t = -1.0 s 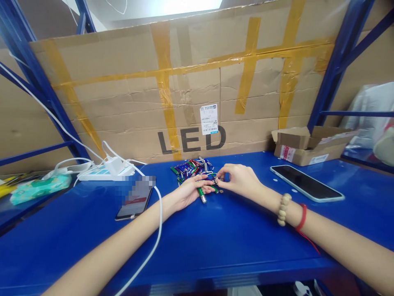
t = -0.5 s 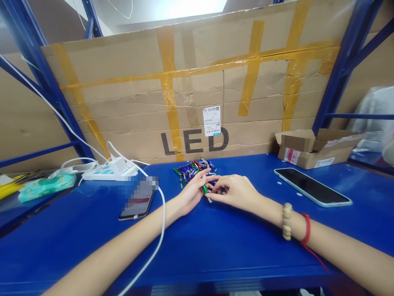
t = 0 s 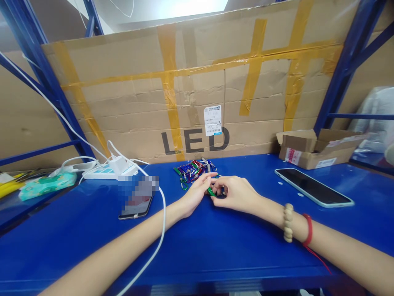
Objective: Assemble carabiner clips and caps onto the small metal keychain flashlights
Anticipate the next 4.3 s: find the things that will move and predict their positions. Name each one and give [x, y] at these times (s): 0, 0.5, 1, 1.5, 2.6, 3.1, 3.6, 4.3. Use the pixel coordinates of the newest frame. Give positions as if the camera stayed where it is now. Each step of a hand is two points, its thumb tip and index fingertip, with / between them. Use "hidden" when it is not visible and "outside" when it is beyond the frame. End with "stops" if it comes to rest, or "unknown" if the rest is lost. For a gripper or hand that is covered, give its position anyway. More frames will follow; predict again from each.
green keychain flashlight: [211, 192] [220, 171] [217, 179] [217, 179] hidden hidden hidden hidden
green keychain flashlight with silver end: hidden [214, 188] [214, 188] [214, 188] hidden [213, 189] [207, 193] [209, 196]
left hand: [214, 177]/[219, 175] [176, 169]/[181, 168] [174, 175]/[181, 171] [170, 175]/[176, 176] [212, 185]/[215, 181] [213, 190]/[209, 177] [191, 180]/[184, 179] [193, 165]/[189, 178]
right hand: [215, 197]/[215, 196] [226, 177]/[227, 176] [229, 176]/[228, 178] [233, 175]/[230, 173] [212, 186]/[209, 179] [214, 183]/[210, 183] [213, 197]/[208, 194] [210, 198]/[208, 197]

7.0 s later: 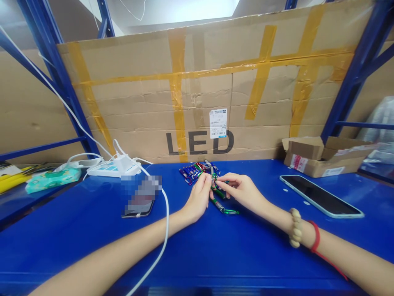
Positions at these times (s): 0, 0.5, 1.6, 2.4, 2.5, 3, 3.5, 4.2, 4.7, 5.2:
left hand: [212, 175]/[214, 184] [215, 177]/[217, 188] [211, 174]/[210, 176] [216, 180]/[219, 177] [215, 181]/[220, 179] [217, 184]/[222, 189] [213, 182]/[215, 184] [216, 182]/[221, 183] [219, 185]/[220, 181] [221, 184]/[215, 186]
right hand: [216, 183]/[213, 183] [217, 182]/[210, 174] [219, 183]/[214, 180] [217, 186]/[210, 176] [217, 186]/[209, 176] [221, 190]/[210, 172] [218, 193]/[209, 185] [218, 192]/[213, 190] [218, 187]/[211, 185] [220, 184]/[216, 186]

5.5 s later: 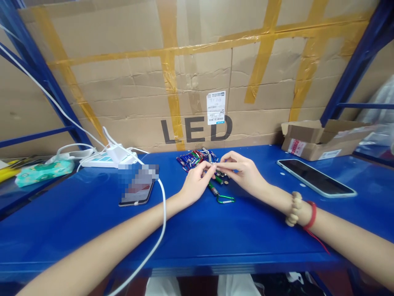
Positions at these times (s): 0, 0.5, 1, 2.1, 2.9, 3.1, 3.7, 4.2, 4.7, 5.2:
left hand: [217, 165]/[216, 173] [214, 166]/[219, 168] [216, 169]/[220, 165] [217, 166]/[218, 166] [216, 165]/[212, 174] [217, 166]/[212, 175] [218, 167]/[218, 170] [220, 174]/[220, 172] [219, 174]/[217, 172] [220, 186]/[219, 183]
right hand: [220, 168]/[214, 168] [219, 169]/[213, 168] [217, 172]/[216, 173] [220, 164]/[215, 161] [216, 176]/[220, 180] [216, 177]/[221, 182] [218, 170]/[221, 178] [219, 165]/[220, 170] [229, 163]/[231, 164] [219, 180]/[215, 174]

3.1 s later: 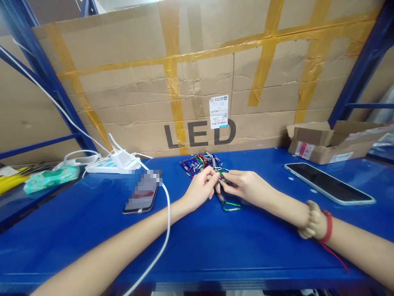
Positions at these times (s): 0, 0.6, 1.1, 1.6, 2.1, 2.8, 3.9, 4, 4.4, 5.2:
green keychain flashlight with silver end: [220, 197] [220, 197] [220, 197] [220, 197] [219, 194] [223, 181] stops
green carabiner clip: [231, 206] [231, 206] [231, 206] [231, 206] [231, 206] [218, 177] hidden hidden hidden hidden
left hand: [222, 172]/[217, 181] [223, 174]/[223, 175] [226, 180]/[225, 177] [224, 180]/[222, 178] [226, 193]/[225, 190] [215, 174]/[214, 177] [217, 175]/[219, 171] [216, 174]/[219, 172] [217, 178]/[214, 185] [216, 177]/[214, 184]
right hand: [221, 183]/[226, 188] [223, 176]/[226, 184] [224, 171]/[225, 176] [234, 168]/[236, 169] [224, 187]/[220, 180] [223, 187]/[220, 181] [222, 171]/[215, 168] [221, 173]/[214, 169] [221, 176]/[213, 175] [222, 182]/[216, 177]

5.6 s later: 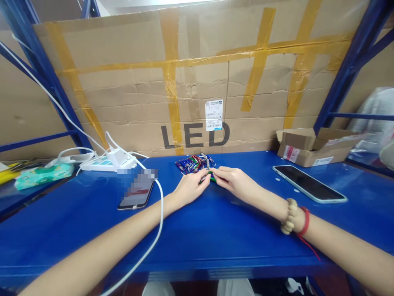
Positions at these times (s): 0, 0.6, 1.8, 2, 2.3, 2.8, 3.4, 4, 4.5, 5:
green flashlight body: [209, 172] [211, 172] [208, 173] [208, 174] [207, 178] [205, 176] [203, 174] [208, 182] [211, 183] [215, 183]
left hand: [209, 176]/[210, 179] [213, 179]/[212, 177] [216, 175]/[212, 182] [216, 175]/[215, 180] [214, 176]/[215, 177] [208, 169]/[207, 177] [213, 172]/[212, 175] [218, 185]/[218, 182] [226, 199]/[217, 193] [217, 187]/[218, 183]
right hand: [214, 178]/[209, 178] [215, 172]/[208, 170] [214, 168]/[206, 165] [214, 168]/[206, 165] [214, 167]/[206, 165] [216, 164]/[211, 166] [218, 166]/[214, 167] [224, 166]/[219, 166] [224, 172]/[219, 172] [221, 177]/[221, 177]

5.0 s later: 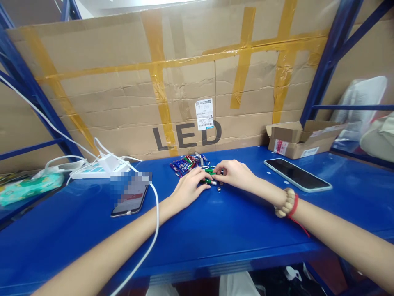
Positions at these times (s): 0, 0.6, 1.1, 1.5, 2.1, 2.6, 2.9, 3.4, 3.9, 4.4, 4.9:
left hand: [210, 185]/[211, 182] [207, 179]/[206, 176] [185, 170]/[188, 165] [167, 172]/[174, 170] [185, 165]/[187, 161] [198, 171]/[202, 167] [200, 173]/[204, 169] [199, 171]/[201, 167] [197, 175]/[198, 171] [198, 172]/[199, 179] [201, 175]/[202, 180]
right hand: [214, 175]/[215, 175] [218, 159]/[217, 158] [220, 169]/[221, 172] [216, 165]/[218, 169] [209, 170]/[207, 169] [204, 176]/[203, 173] [204, 173]/[206, 181] [202, 173]/[198, 168] [201, 175]/[197, 171] [205, 178]/[197, 171] [207, 182]/[206, 182]

